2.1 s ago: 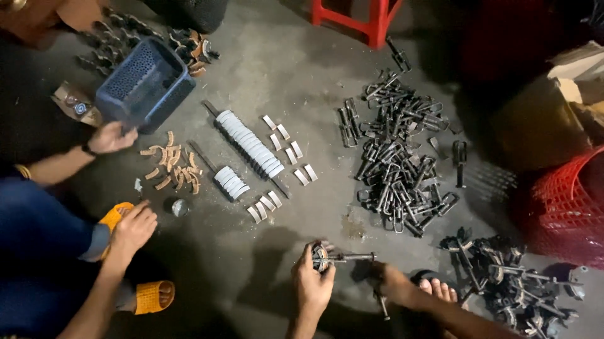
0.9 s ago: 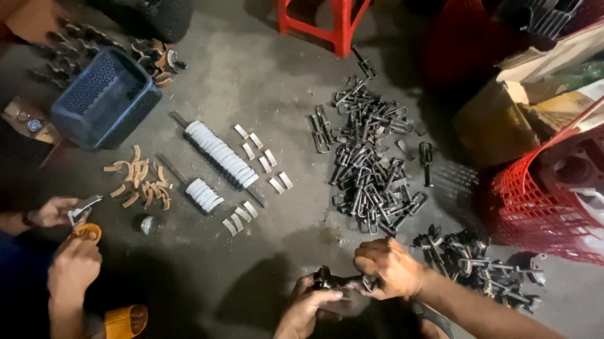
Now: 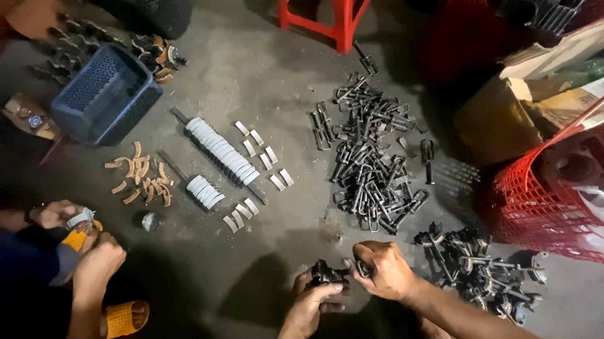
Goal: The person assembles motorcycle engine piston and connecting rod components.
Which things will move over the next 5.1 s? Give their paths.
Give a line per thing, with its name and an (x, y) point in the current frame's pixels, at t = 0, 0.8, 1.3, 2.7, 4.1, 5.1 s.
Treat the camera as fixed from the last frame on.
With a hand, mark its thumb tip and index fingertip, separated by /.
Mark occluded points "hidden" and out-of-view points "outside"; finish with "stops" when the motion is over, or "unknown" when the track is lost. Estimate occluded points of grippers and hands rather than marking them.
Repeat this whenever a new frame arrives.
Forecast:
screw clamp with curved shoe assembly: (333, 274) (326, 268) (326, 267) (330, 272) (311, 277) hidden
dark steel screw clamp lever: (363, 266) (370, 263) (366, 265) (362, 277) (356, 303) hidden
left hand: (338, 286)/(334, 270) (327, 279)/(303, 262) (327, 272)/(313, 250) (325, 273)/(317, 252) (321, 267)/(288, 239) (311, 273)/(310, 270)
right hand: (350, 266)/(359, 258) (362, 253)/(363, 258) (366, 253)/(367, 255) (364, 256)/(360, 273) (344, 313)/(338, 295) (391, 244)/(382, 235)

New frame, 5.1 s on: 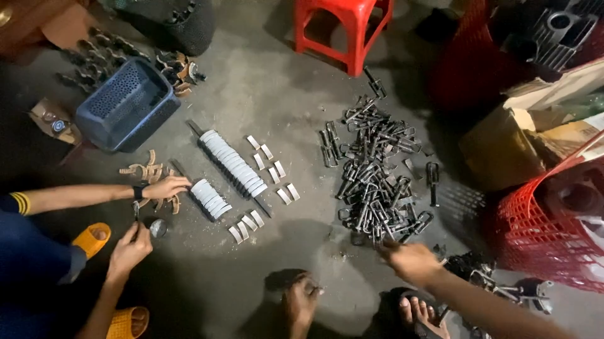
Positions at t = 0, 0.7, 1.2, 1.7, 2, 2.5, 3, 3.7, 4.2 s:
steel U-frame screw clamp: hidden (351, 242) (289, 300) (282, 294) (273, 281) (295, 269) (289, 269) stops
curved metal shoe with gray coating: (259, 190) (259, 190) (259, 190) (259, 189) (274, 200) (315, 267) (301, 269) (296, 272) (293, 267)
curved friction lining pad: (293, 191) (293, 191) (293, 191) (293, 191) (293, 191) (293, 191) (293, 191) (293, 197) (305, 271)
left hand: (316, 288)/(315, 285) (345, 284)/(319, 250) (262, 285)/(270, 283) (93, 224)/(90, 240) (159, 249)/(162, 256) (282, 276)/(280, 266) (287, 273)/(284, 264) (286, 275)/(284, 266) (285, 272)/(282, 262)
right hand: (398, 263)/(389, 254) (364, 243)/(358, 231) (311, 263)/(295, 243) (266, 215)/(265, 209) (290, 193)/(277, 195) (334, 263)/(329, 268) (318, 265)/(315, 266) (307, 215)/(309, 198) (318, 269)/(317, 281)

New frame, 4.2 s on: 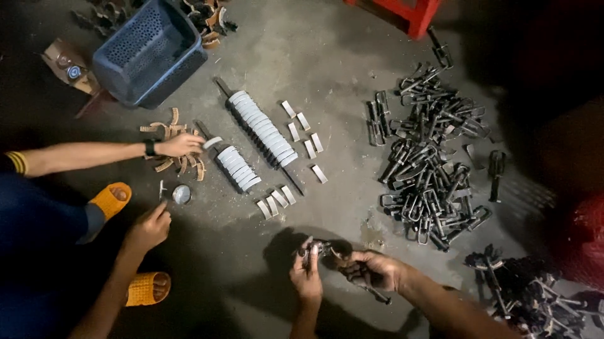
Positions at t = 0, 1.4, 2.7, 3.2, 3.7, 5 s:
curved dark metal backing strip: hidden (413, 171) (333, 244) (331, 241) stops
right hand: (349, 253)/(346, 264) (424, 175)/(418, 164) (357, 267)/(338, 244) (360, 266)/(336, 240) (347, 260)/(336, 240) (346, 254)/(337, 238)

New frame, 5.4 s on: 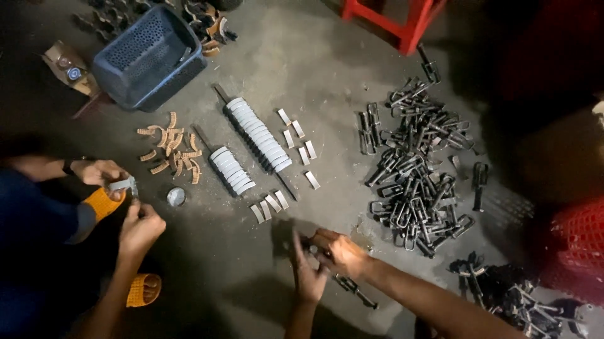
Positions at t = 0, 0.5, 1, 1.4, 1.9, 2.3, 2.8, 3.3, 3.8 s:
steel U-frame screw clamp: (316, 252) (329, 251) (337, 285) outside outside outside outside outside outside
curved metal shoe with gray coating: hidden (318, 247) (321, 271) outside outside outside outside outside outside
curved friction lining pad: hidden hidden (329, 267) (323, 316) outside outside outside outside outside
left hand: (329, 256)/(302, 227) (322, 250)/(314, 237) (328, 281)/(312, 245) outside outside outside outside outside outside
right hand: (316, 256)/(312, 242) (343, 270)/(342, 252) (348, 307)/(354, 274) outside outside outside outside outside outside

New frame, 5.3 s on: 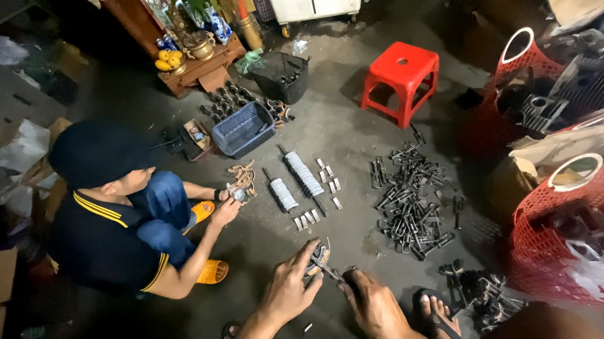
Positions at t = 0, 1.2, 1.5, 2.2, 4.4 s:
steel U-frame screw clamp: (327, 269) (322, 274) (321, 273) (322, 273) (334, 294)
curved metal shoe with gray coating: (315, 259) (311, 264) (311, 262) (312, 267) (327, 282)
curved friction lining pad: (321, 260) (317, 266) (317, 263) (318, 269) (334, 284)
curved dark metal backing strip: (327, 257) (323, 261) (323, 258) (325, 262) (340, 279)
left hand: (320, 273)/(313, 237) (316, 280)/(308, 242) (315, 279)/(308, 242) (316, 282)/(310, 246) (326, 298)/(332, 258)
right hand: (343, 288)/(349, 280) (342, 292)/(341, 286) (341, 293)/(340, 279) (346, 289)/(347, 309) (349, 328)/(355, 316)

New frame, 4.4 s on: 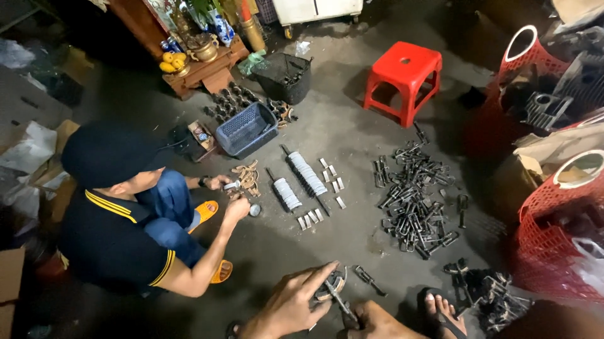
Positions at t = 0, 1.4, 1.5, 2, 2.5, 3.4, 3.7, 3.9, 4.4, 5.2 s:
dark steel screw clamp lever: (369, 280) (369, 280) (369, 280) (369, 280) (369, 280) (355, 253) (365, 265) (360, 248) (357, 274) (361, 277)
steel U-frame screw clamp: (337, 297) (334, 297) (333, 298) (328, 293) (319, 262) (321, 264) (329, 267) (325, 260) (331, 282) (334, 284)
curved metal shoe with gray coating: (329, 284) (327, 283) (328, 282) (322, 281) (298, 251) (300, 253) (307, 261) (304, 260) (317, 277) (322, 276)
curved friction lining pad: (336, 286) (334, 285) (334, 283) (327, 280) (304, 251) (304, 253) hidden hidden hidden hidden
curved dark metal backing strip: (343, 282) (338, 281) (339, 281) (322, 264) (307, 249) (308, 251) hidden hidden hidden hidden
left hand: (328, 301)/(334, 260) (327, 297)/(327, 270) (326, 299)/(328, 272) (324, 300)/(327, 265) (306, 262)/(295, 237) (310, 268)/(296, 239) (322, 272)/(318, 253) (320, 269)/(314, 254) (325, 293)/(330, 281) (329, 295)/(342, 282)
right hand: (352, 332)/(358, 319) (340, 330)/(343, 309) (338, 331)/(342, 317) (337, 330)/(344, 316) (386, 275)/(386, 260) (341, 241)/(348, 253) (354, 247)/(359, 248) (363, 250)/(363, 245) (340, 286)/(357, 267) (348, 276)/(354, 263)

